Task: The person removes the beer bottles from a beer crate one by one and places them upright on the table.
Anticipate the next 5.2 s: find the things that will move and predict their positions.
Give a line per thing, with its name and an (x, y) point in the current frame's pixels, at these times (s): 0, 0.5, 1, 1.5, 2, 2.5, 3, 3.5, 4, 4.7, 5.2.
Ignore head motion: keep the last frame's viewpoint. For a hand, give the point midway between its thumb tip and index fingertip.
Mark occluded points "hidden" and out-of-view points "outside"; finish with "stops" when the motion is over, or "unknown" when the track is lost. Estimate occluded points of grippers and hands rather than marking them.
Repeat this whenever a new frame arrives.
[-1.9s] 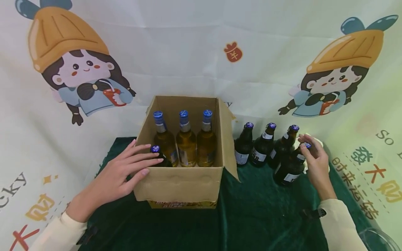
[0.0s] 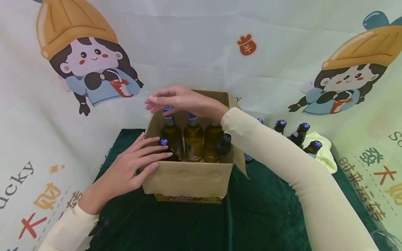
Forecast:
dark brown beer bottle: (169, 154) (169, 154) (170, 156) (171, 155) (173, 146) (174, 132) (192, 108) (238, 78) (285, 99) (284, 149) (282, 158)
right hand: (150, 104) (157, 138) (160, 151) (163, 150) (161, 133) (165, 109) (183, 72) (229, 36) (279, 59) (276, 122) (273, 135)

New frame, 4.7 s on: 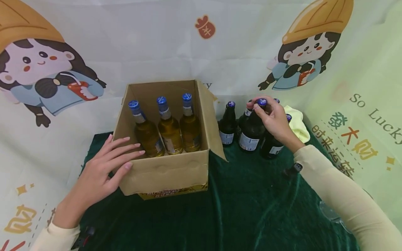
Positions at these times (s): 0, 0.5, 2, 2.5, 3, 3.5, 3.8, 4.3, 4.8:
dark brown beer bottle: (253, 130) (255, 138) (240, 140) stops
right hand: (244, 105) (245, 118) (266, 85) (202, 75) (169, 99) (177, 109) (176, 111) (176, 113) (173, 109)

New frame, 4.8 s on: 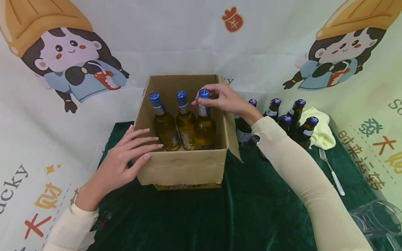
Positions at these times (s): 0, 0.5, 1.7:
clear bottle of golden beer: (205, 125) (195, 120) hidden
right hand: (193, 104) (186, 88) unknown

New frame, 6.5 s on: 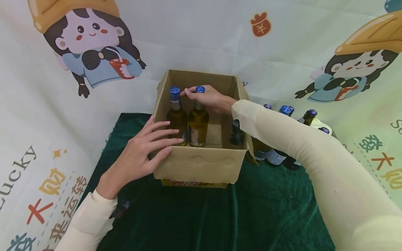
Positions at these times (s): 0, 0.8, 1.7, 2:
clear bottle of golden beer: (198, 121) (204, 105) hidden hidden
right hand: (180, 96) (191, 62) unknown

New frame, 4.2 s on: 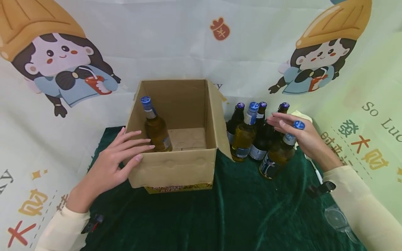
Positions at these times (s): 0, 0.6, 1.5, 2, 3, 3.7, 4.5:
clear bottle of golden beer: (155, 128) (155, 128) (155, 128) (155, 128) (152, 129) (155, 128) (172, 123)
right hand: (264, 118) (270, 110) (210, 108) (164, 80) (141, 109) (141, 106) (152, 92)

